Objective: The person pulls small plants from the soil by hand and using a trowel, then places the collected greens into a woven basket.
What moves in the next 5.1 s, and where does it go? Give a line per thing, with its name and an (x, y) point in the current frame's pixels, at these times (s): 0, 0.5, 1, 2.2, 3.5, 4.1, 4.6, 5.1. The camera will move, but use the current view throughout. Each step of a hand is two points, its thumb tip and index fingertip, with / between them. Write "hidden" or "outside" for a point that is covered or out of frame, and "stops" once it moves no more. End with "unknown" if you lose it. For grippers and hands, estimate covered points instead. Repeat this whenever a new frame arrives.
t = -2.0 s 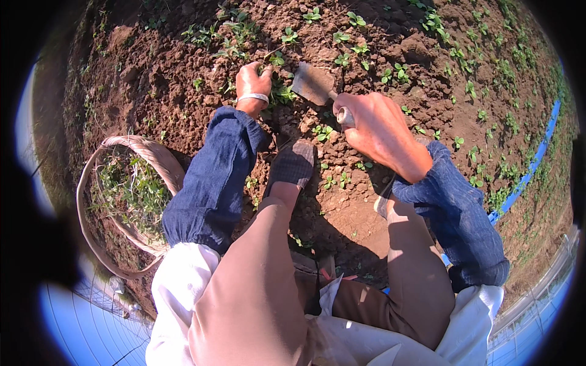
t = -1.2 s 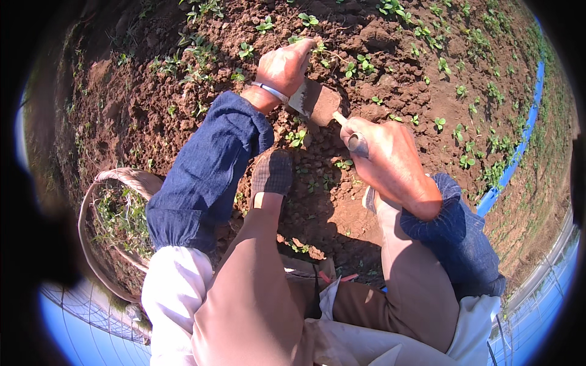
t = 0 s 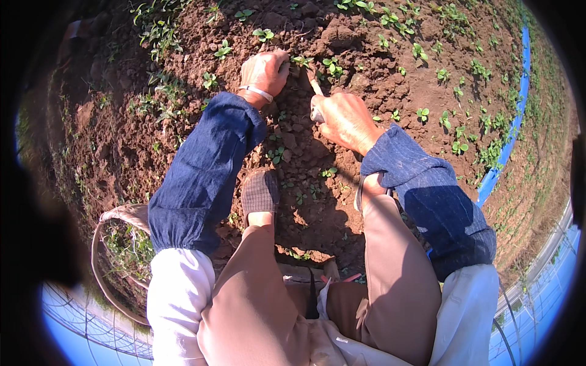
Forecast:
metal trowel with wooden handle: (315, 85) (310, 81) (370, 101) (381, 91) stops
bunch of green weeds: hidden hidden hidden (335, 76) (329, 105) (335, 78) (336, 78) (308, 79)
left hand: (288, 64)/(285, 61) (293, 52)/(288, 48) (305, 67)/(299, 49) (330, 75)/(338, 64) (322, 100)/(335, 82) (327, 72)/(335, 65) (326, 74)/(326, 72) (322, 76)/(320, 76)
right hand: (328, 118)/(322, 111) (316, 101)/(316, 97) (390, 134)/(391, 130) (398, 132)/(391, 113) (396, 133)/(395, 121) (396, 131)/(395, 122) (394, 132)/(391, 119) (395, 128)/(395, 123)

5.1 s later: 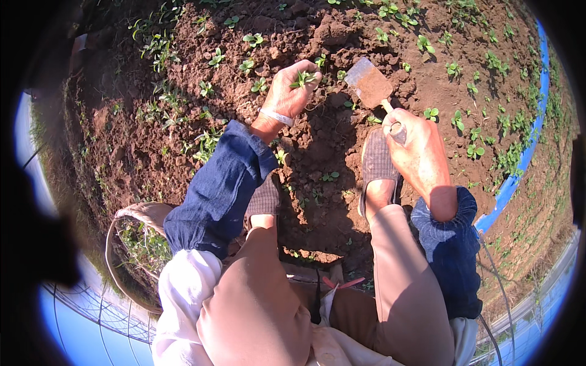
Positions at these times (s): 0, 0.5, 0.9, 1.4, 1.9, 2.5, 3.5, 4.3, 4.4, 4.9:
metal trowel with wooden handle: (376, 92) (316, 81) (290, 78) (288, 73) (291, 71) (291, 72) (251, 139) (250, 149) stops
bunch of green weeds: (303, 81) (243, 90) (256, 63) (261, 58) (258, 56) (248, 59) (177, 166) (240, 130) (243, 129) (230, 137)
left hand: (318, 76)/(316, 76) (255, 79)/(253, 72) (265, 63)/(252, 61) (262, 62)/(254, 56) (261, 57)/(255, 52) (257, 56)/(252, 54) (173, 159)/(173, 158) (246, 136)/(236, 126) (245, 137)/(238, 126) (234, 135)/(230, 131)
right hand: (394, 132)/(395, 127) (349, 124)/(347, 117) (308, 114)/(309, 107) (306, 114)/(301, 103) (310, 111)/(304, 102) (314, 109)/(309, 103) (290, 165)/(286, 160) (271, 177)/(272, 174) (277, 176)/(277, 171) (278, 170)/(270, 160)

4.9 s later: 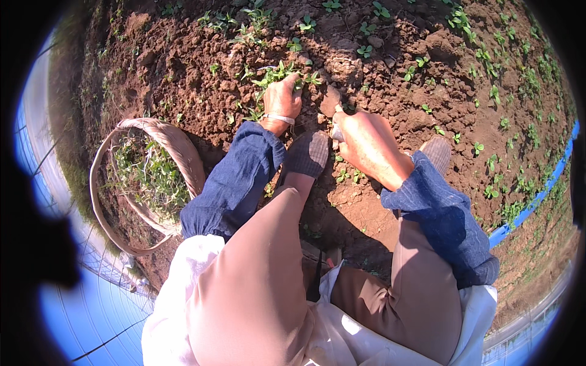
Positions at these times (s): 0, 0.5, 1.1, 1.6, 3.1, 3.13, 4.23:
metal trowel with wooden handle: (333, 104) (347, 106) (344, 106) (340, 107) (331, 89) (333, 89) (322, 86)
bunch of green weeds: (299, 81) (299, 79) (297, 82) (314, 85) (293, 69) (293, 69) (279, 73)
left hand: (305, 81)/(302, 75) (307, 81)/(304, 77) (305, 83)/(301, 81) (319, 84)/(316, 77) (297, 75)/(287, 77) (297, 75)/(287, 77) (283, 80)/(270, 70)
right hand: (352, 135)/(348, 122) (363, 139)/(358, 120) (352, 133)/(351, 120) (356, 133)/(350, 119) (339, 124)/(338, 117) (342, 124)/(341, 118) (337, 126)/(336, 122)

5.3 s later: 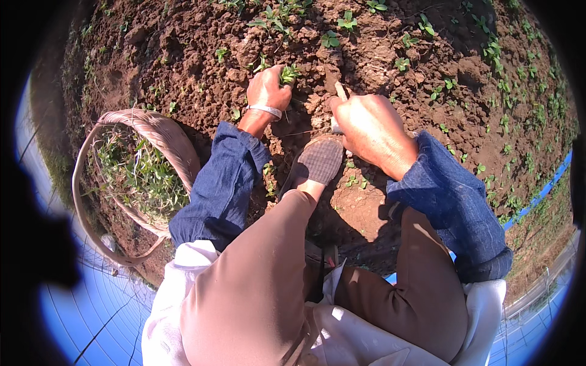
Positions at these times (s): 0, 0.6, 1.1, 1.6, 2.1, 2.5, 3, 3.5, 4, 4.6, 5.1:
metal trowel with wooden handle: (338, 89) (359, 96) (332, 100) (336, 103) (348, 105) (347, 102) (331, 105) (337, 100) (306, 110) (304, 112) (299, 110)
bunch of green weeds: (287, 75) (236, 83) (279, 89) (278, 87) (219, 98) (276, 111) (270, 125) (269, 108) (272, 106) (262, 105) (265, 108)
left hand: (291, 79)/(284, 74) (242, 77)/(247, 70) (287, 95)/(269, 90) (293, 93)/(289, 99) (218, 83)/(223, 83) (282, 112)/(282, 100) (266, 139)/(275, 118) (267, 110)/(265, 105) (269, 108)/(259, 101) (267, 109)/(263, 109) (271, 111)/(269, 111)
right hand: (351, 128)/(347, 114) (380, 138)/(380, 128) (358, 140)/(357, 134) (356, 139)/(348, 129) (383, 143)/(373, 132) (387, 153)/(369, 139) (364, 147)/(360, 138) (374, 152)/(360, 133) (343, 154)/(335, 140) (330, 153)/(326, 143) (321, 146)/(315, 134)

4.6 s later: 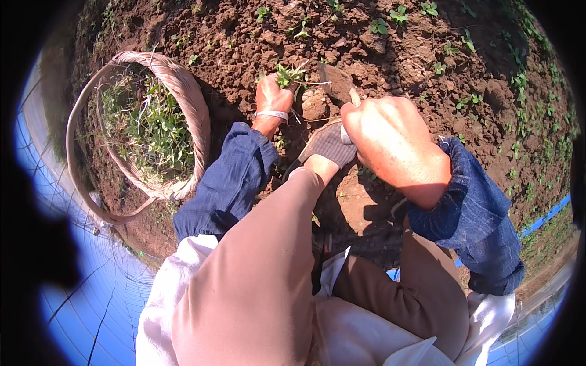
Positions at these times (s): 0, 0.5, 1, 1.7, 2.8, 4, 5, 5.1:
metal trowel with wooden handle: (343, 90) (333, 88) (335, 90) (341, 91) (347, 101) stops
bunch of green weeds: (287, 78) (291, 81) (271, 84) (294, 98) (292, 74) (292, 72) (272, 21) (270, 16)
left hand: (293, 83)/(287, 82) (296, 86)/(294, 85) (283, 83)/(278, 81) (282, 99)/(298, 75) (271, 76)/(275, 67) (280, 75)/(279, 67) (273, 25)/(269, 15) (263, 23)/(260, 12)
right hand: (362, 137)/(359, 125) (348, 129)/(343, 116) (359, 126)/(351, 117) (372, 127)/(364, 117) (376, 141)/(372, 135) (384, 145)/(376, 137) stops

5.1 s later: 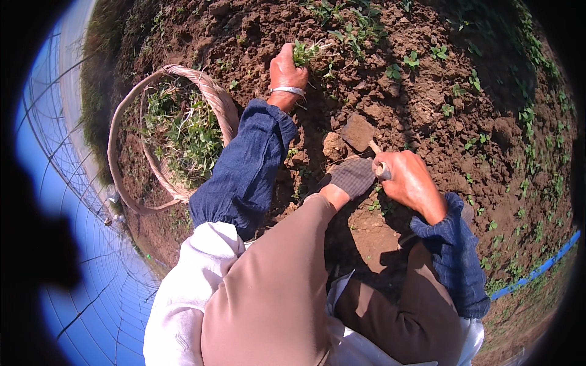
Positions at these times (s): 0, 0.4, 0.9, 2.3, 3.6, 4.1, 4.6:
metal trowel with wooden handle: (364, 139) (366, 138) (363, 138) (289, 79) (293, 93) (314, 104) (317, 102)
bunch of green weeds: (303, 55) (317, 82) (267, 87) (244, 88) (253, 59) (296, 92) (260, 68)
left hand: (297, 61)/(295, 50) (311, 83)/(314, 73) (272, 92)/(270, 88) (251, 87)/(244, 92) (259, 65)/(255, 66) (300, 90)/(298, 87) (260, 78)/(254, 75)
right hand: (389, 179)/(382, 169) (390, 176)/(382, 167) (384, 171)/(382, 167) (317, 96)/(312, 88) (305, 115)/(299, 103) (326, 125)/(323, 115) (328, 130)/(326, 119)

